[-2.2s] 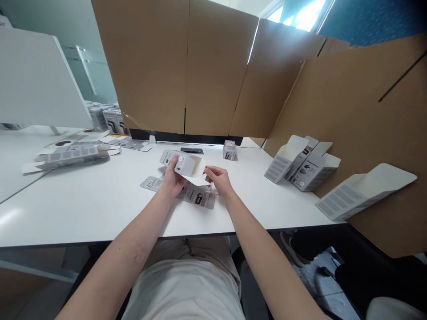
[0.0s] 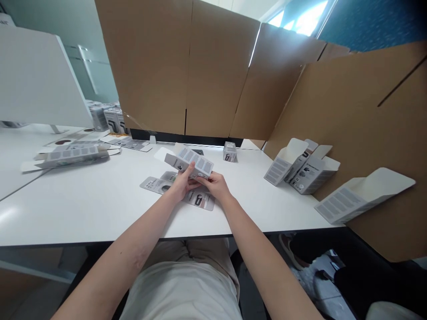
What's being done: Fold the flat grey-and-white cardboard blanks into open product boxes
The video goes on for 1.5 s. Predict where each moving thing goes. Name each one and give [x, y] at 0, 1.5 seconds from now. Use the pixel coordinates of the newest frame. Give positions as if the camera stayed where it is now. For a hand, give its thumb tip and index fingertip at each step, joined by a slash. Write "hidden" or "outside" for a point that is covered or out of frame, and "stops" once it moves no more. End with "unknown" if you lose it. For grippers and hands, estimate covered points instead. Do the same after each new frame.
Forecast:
grey-and-white cardboard product box: [190, 163] [174, 156]
left hand: [198, 162]/[195, 164] [182, 156]/[182, 159]
right hand: [196, 177]/[198, 179] [211, 166]/[214, 177]

